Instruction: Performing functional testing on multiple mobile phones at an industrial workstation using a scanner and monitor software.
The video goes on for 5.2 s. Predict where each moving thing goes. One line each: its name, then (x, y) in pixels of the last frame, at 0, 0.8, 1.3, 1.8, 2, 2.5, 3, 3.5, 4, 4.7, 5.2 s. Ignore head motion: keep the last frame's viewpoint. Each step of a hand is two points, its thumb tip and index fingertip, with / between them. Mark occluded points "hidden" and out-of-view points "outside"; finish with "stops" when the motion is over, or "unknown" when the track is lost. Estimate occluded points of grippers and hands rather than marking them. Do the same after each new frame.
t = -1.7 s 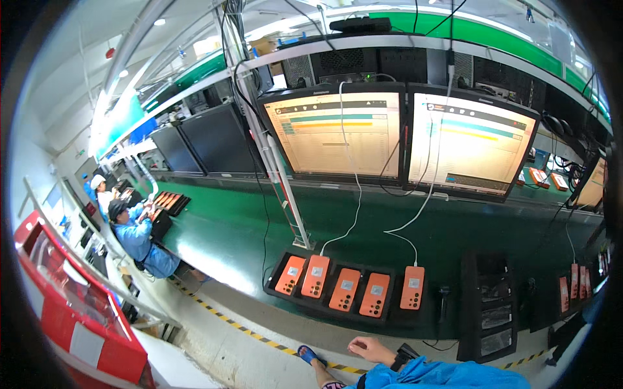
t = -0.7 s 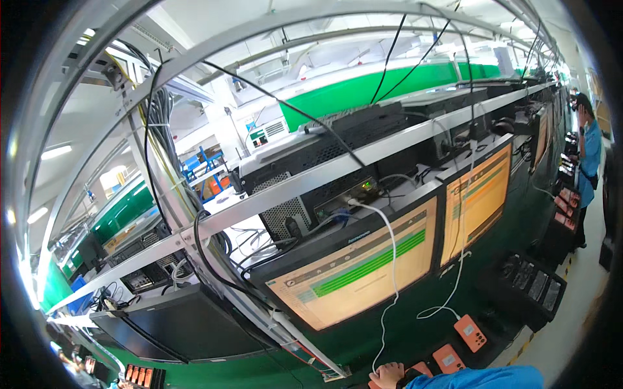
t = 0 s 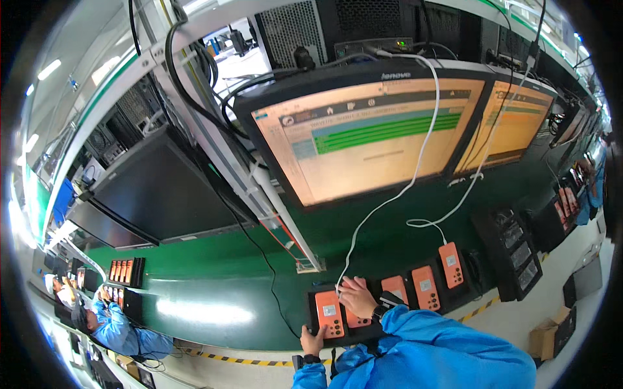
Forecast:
black tray of orange phones: (376, 300) (372, 285) (399, 212) (419, 197) stops
white USB cable: (389, 201) (432, 197) (380, 210) (394, 205) (385, 203) (410, 201) (391, 206) (394, 204) (410, 202) (402, 203) (400, 204)
black barcode scanner with blue light: hidden hidden hidden (308, 292) (311, 297) (349, 329) (357, 322) (351, 325) (355, 329) (355, 322) (343, 324)
left hand: (326, 326)/(307, 326) (311, 323)/(315, 324) (343, 240)/(345, 238) (318, 291)/(305, 282) (319, 303)/(304, 299) (357, 336)/(355, 339) (361, 332)/(358, 324) (357, 335)/(355, 329) (365, 335)/(357, 337) (364, 329)/(358, 327) (352, 330)/(346, 327)
right hand: (343, 296)/(341, 289) (412, 308)/(406, 314) (423, 293)/(417, 301) (419, 291)/(413, 298) (403, 300)/(402, 305) (382, 299)/(378, 299) (368, 308)/(365, 300) (370, 319)/(368, 306) (380, 312)/(378, 295) (380, 305)/(376, 294) (378, 303)/(375, 297)

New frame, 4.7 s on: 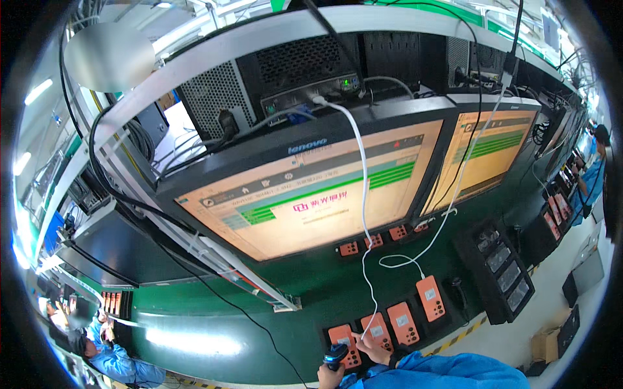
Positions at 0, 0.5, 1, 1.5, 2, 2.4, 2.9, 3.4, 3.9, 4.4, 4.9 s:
white USB cable: (369, 245) (369, 245) (353, 239) (351, 254) (340, 256) (356, 253) (352, 243) (361, 240) stops
black barcode scanner with blue light: (335, 357) (324, 359) (293, 340) stops
white USB cable: (406, 264) (406, 264) (406, 264) (406, 264) (406, 264) (406, 264) (406, 264) (405, 262) (388, 278) (445, 244) (400, 299)
black barcode scanner: (458, 291) (458, 291) (458, 291) (458, 291) (458, 291) (458, 291) (458, 291) (458, 291) (458, 291) (454, 290) (421, 323)
left hand: (343, 364)/(337, 362) (332, 365)/(326, 362) (321, 345)/(303, 336) (349, 353)/(344, 348) (352, 355)/(347, 350) (353, 355)/(347, 350) (343, 336)/(337, 329) (344, 355)/(331, 342) (342, 354)/(323, 342) (340, 354)/(323, 342) (345, 354)/(339, 347)
right hand: (355, 344)/(352, 332) (354, 341)/(353, 333) (339, 343)/(349, 335) (350, 339)/(347, 339) (348, 349)/(348, 345) (349, 349)/(349, 346) (386, 345)/(391, 333) (424, 275)/(430, 271) (417, 293)/(416, 291) (448, 296)/(451, 289) (420, 330)/(419, 326)

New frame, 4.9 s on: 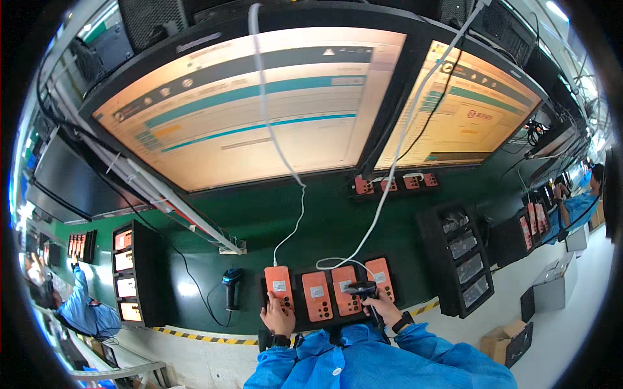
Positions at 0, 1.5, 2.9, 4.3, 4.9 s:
white USB cable: (344, 262) (344, 238) (339, 215) (339, 215) hidden
black barcode scanner: (365, 294) (411, 262) hidden hidden hidden
left hand: (284, 310)/(279, 301) (347, 302)/(343, 293) (341, 322)/(339, 314) (491, 331)/(490, 335) (522, 245)/(519, 235)
right hand: (364, 301)/(364, 297) (357, 281)/(356, 279) (385, 312)/(388, 305) (443, 370)/(440, 370) (543, 232)/(542, 229)

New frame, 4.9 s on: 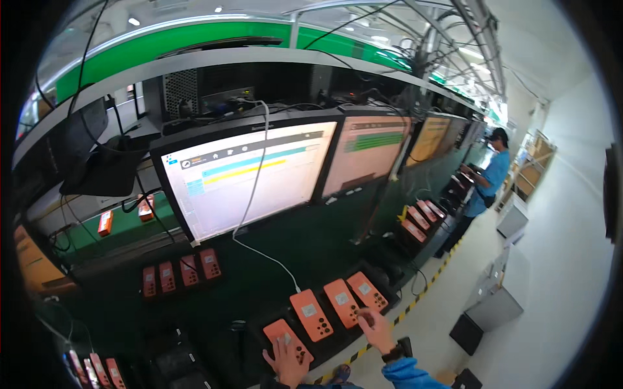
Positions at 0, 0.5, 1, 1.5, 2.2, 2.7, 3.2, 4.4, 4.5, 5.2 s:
left hand: (304, 354)/(292, 341) (297, 349)/(284, 342) (293, 348)/(283, 343) (300, 300)/(284, 294) (306, 302)/(293, 301) (304, 300)/(291, 302) (306, 300)/(293, 303) (291, 289)/(289, 297) (291, 289)/(289, 297) (292, 296)/(289, 299)
right hand: (361, 320)/(362, 314) (321, 280)/(323, 283) (328, 302)/(321, 293) (357, 261)/(352, 260) (358, 272)/(358, 269) (358, 272)/(358, 272) (358, 272)/(359, 272) (367, 281)/(364, 280) (368, 281)/(364, 279) (376, 285)/(375, 274)

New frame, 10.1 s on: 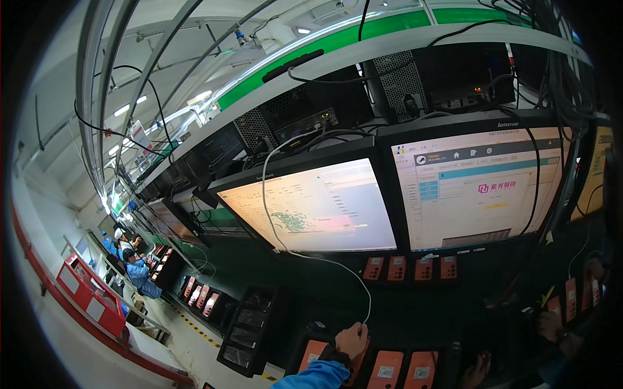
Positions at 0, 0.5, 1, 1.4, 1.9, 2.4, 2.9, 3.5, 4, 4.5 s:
right hand: (475, 366)/(481, 356) (475, 365)/(481, 355) (475, 365)/(481, 355) (475, 365)/(482, 356) (476, 365)/(484, 354) (476, 364)/(485, 353) (475, 365)/(485, 354) (476, 372)/(481, 366) (419, 369)/(421, 367) (406, 369)/(411, 364)

